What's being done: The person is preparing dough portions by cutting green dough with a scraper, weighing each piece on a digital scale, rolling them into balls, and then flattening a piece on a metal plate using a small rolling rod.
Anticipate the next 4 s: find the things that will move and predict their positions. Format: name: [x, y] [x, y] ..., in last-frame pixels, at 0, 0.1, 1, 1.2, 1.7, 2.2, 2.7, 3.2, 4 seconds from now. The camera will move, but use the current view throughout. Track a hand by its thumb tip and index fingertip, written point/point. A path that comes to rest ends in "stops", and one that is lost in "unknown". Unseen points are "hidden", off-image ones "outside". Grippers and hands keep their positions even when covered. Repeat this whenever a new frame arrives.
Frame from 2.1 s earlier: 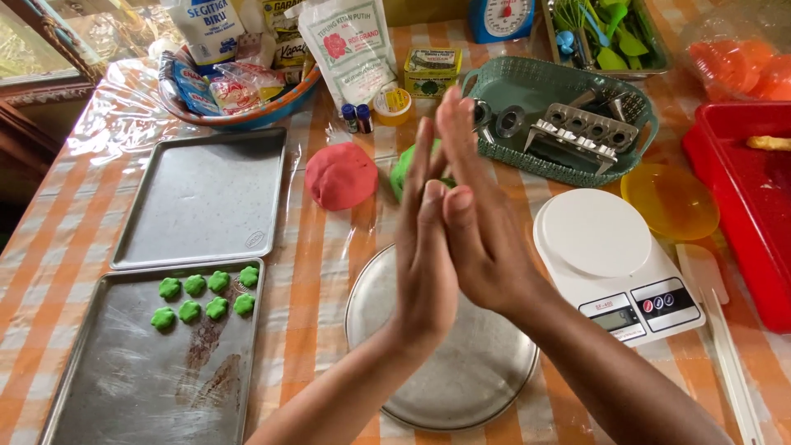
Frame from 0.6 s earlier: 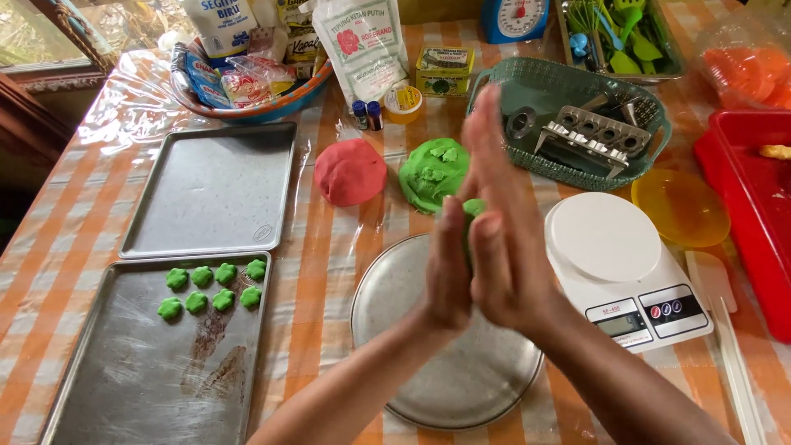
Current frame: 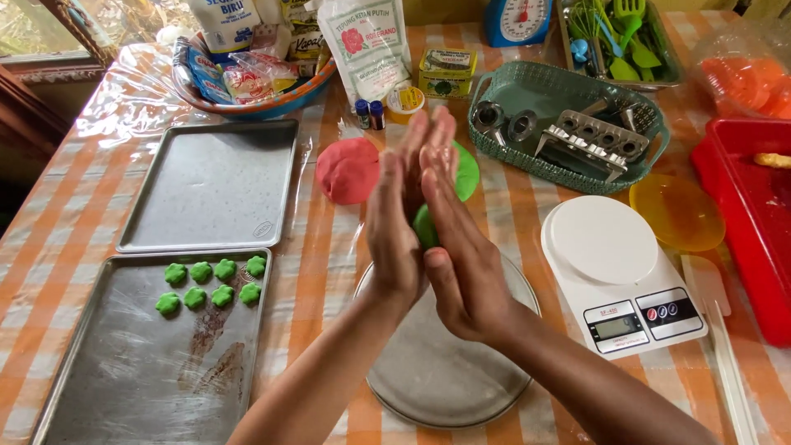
small green dough piece: [425, 226] [432, 219] [433, 228] [471, 241] [445, 233] [436, 294] [432, 329] [468, 342] [451, 322]
left hand: [388, 159]/[423, 110] [401, 171]/[423, 125] [394, 176]/[426, 129] [455, 201]/[496, 180] [437, 188]/[456, 137] [359, 163]/[380, 131] [352, 151]/[362, 122] [497, 329]/[469, 276] [671, 308]/[644, 301]
right hand: [436, 254]/[428, 176] [455, 228]/[449, 151] [447, 243]/[432, 166] [493, 209]/[490, 120] [458, 259]/[449, 162] [424, 236]/[400, 206] [420, 354]/[430, 312] [636, 245]/[632, 256] [790, 259]/outside

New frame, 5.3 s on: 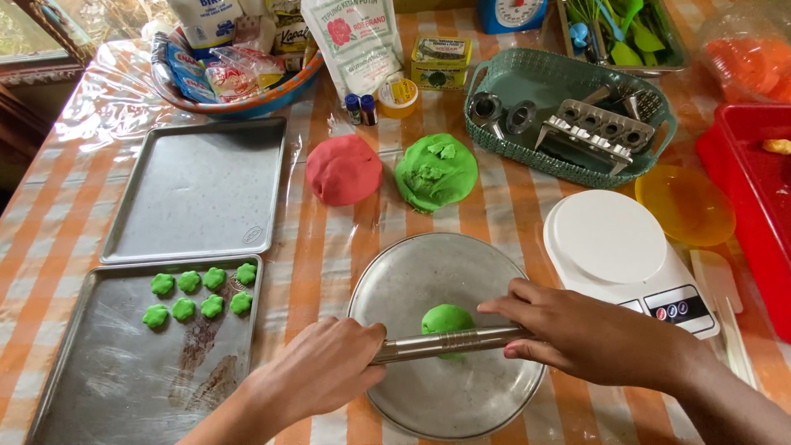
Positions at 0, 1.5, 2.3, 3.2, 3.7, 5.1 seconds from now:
metal rolling rod: [445, 344] [448, 323] [445, 309] [445, 291] [448, 319] [447, 330]
left hand: [372, 362]/[350, 363] [411, 340]/[368, 330] [406, 326]/[376, 312] [396, 303]/[395, 278] [398, 305]/[386, 318] [400, 346]/[393, 333]
right hand: [504, 351]/[473, 318] [504, 330]/[499, 323] [505, 319]/[496, 306] [523, 299]/[485, 276] [518, 319]/[509, 319] [511, 346]/[514, 333]

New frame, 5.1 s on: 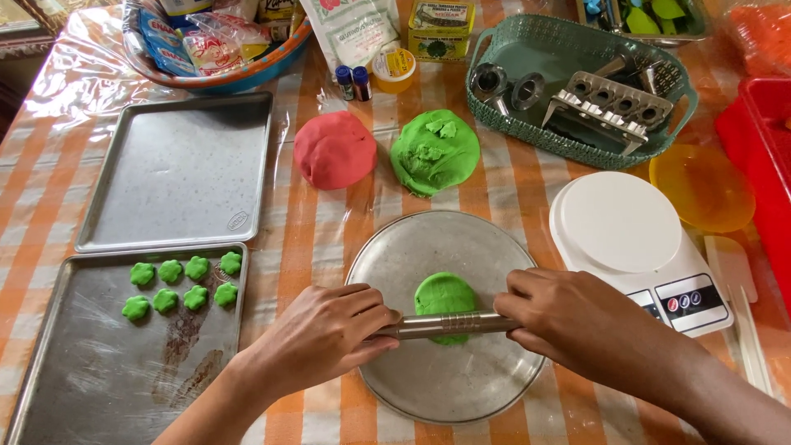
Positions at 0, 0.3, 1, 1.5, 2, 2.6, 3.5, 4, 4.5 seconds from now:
metal rolling rod: [447, 324] [448, 320] [445, 313] [447, 307] [446, 303] [447, 297] [448, 286] [447, 280] [443, 269]
left hand: [396, 342]/[390, 327] [398, 335]/[395, 309] [402, 330]/[392, 309] [401, 324]/[400, 296] [401, 314]/[389, 296] [391, 305]/[386, 297] [393, 300]/[394, 281] [394, 290]/[393, 274] [388, 283]/[391, 259]
right hand: [515, 339]/[518, 326] [510, 338]/[503, 318] [502, 324]/[496, 310] [502, 321]/[510, 308] [506, 317]/[507, 301] [504, 313]/[502, 293] [502, 300]/[494, 280] [509, 296]/[508, 275] [499, 276]/[495, 260]

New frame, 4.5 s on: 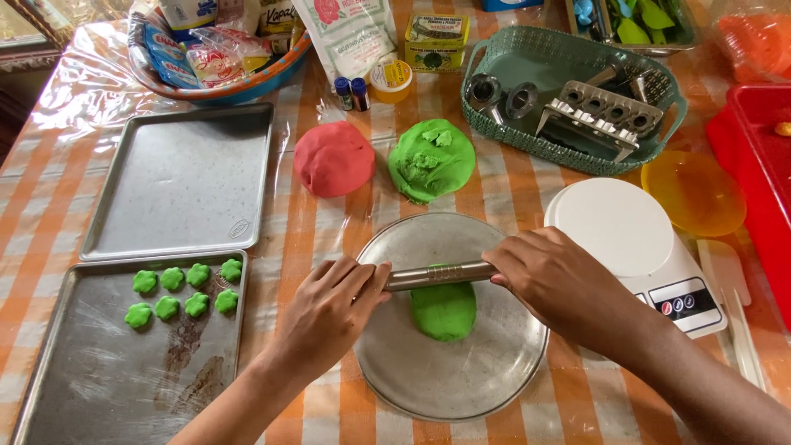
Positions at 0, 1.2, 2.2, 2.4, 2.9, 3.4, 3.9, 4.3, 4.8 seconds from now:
metal rolling rod: [439, 274] [438, 266] [450, 318] [448, 315] [442, 306] [444, 301] [444, 293] [442, 286] [442, 281]
left hand: [385, 289]/[388, 265] [382, 285]/[384, 262] [393, 337]/[393, 319] [393, 335]/[394, 319] [390, 325]/[395, 298] [393, 320]/[389, 301] [392, 324]/[385, 296] [385, 302]/[385, 283] [383, 285]/[389, 279]
right hand: [494, 281]/[490, 265] [497, 273]/[488, 264] [512, 324]/[496, 318] [511, 315]/[486, 301] [503, 313]/[497, 300] [509, 311]/[513, 297] [506, 313]/[489, 276] [499, 294]/[495, 280] [500, 298]/[494, 277]

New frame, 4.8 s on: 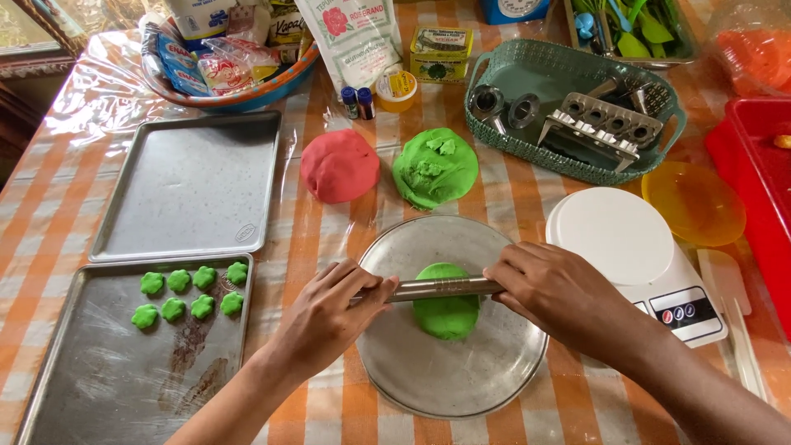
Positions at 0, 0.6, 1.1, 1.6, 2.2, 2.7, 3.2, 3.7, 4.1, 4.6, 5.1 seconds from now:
metal rolling rod: [445, 287] [444, 281] [441, 269] [454, 316] [449, 312] [450, 306] [449, 301] [450, 294] [448, 286] [448, 281] [452, 269]
left hand: [387, 290]/[393, 283] [385, 294]/[389, 288] [378, 281]/[391, 260] [394, 322]/[393, 318] [395, 332]/[395, 308] [394, 326]/[392, 304] [386, 322]/[390, 303] [395, 331]/[398, 285] [388, 298]/[390, 287] [381, 296]/[391, 277] [378, 284]/[392, 262]
right hand: [502, 304]/[496, 284] [495, 288]/[495, 275] [512, 276]/[479, 249] [520, 325]/[514, 312] [509, 321]/[485, 297] [504, 316]/[506, 305] [509, 317]/[510, 298] [502, 315]/[484, 269] [497, 301]/[495, 279] [497, 296]/[488, 270] [506, 272]/[481, 263]

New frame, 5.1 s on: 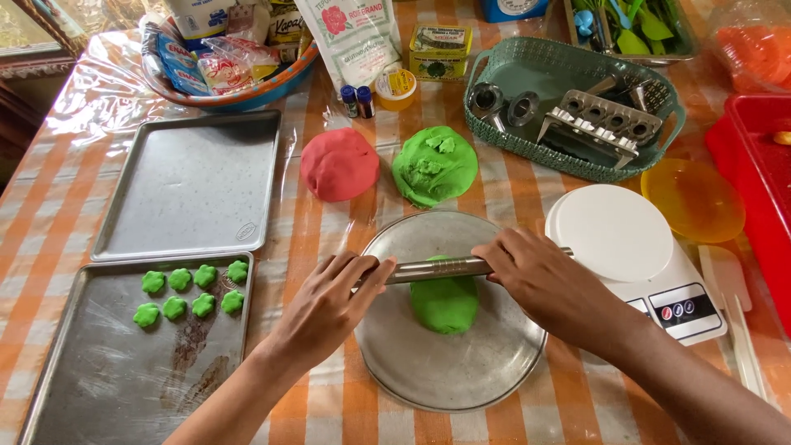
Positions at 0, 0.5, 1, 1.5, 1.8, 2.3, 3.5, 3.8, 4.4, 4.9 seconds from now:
metal rolling rod: [451, 267] [452, 334] [454, 323] [451, 317] [452, 313] [455, 309] [453, 298] [451, 295] [454, 292] [452, 282]
left hand: [377, 283]/[391, 260] [402, 350]/[394, 341] [406, 342]/[409, 313] [404, 335]/[397, 317] [404, 331]/[399, 313] [404, 323]/[401, 299] [405, 311]/[403, 294] [403, 306]/[402, 291] [402, 309]/[400, 286] [398, 294]/[394, 270]
right hand: [505, 270]/[480, 261] [513, 343]/[505, 337] [508, 327]/[487, 317] [507, 322]/[511, 318] [505, 320]/[502, 317] [504, 324]/[487, 295] [500, 308]/[500, 298] [492, 306]/[481, 290] [505, 307]/[498, 290] [498, 290]/[484, 276]

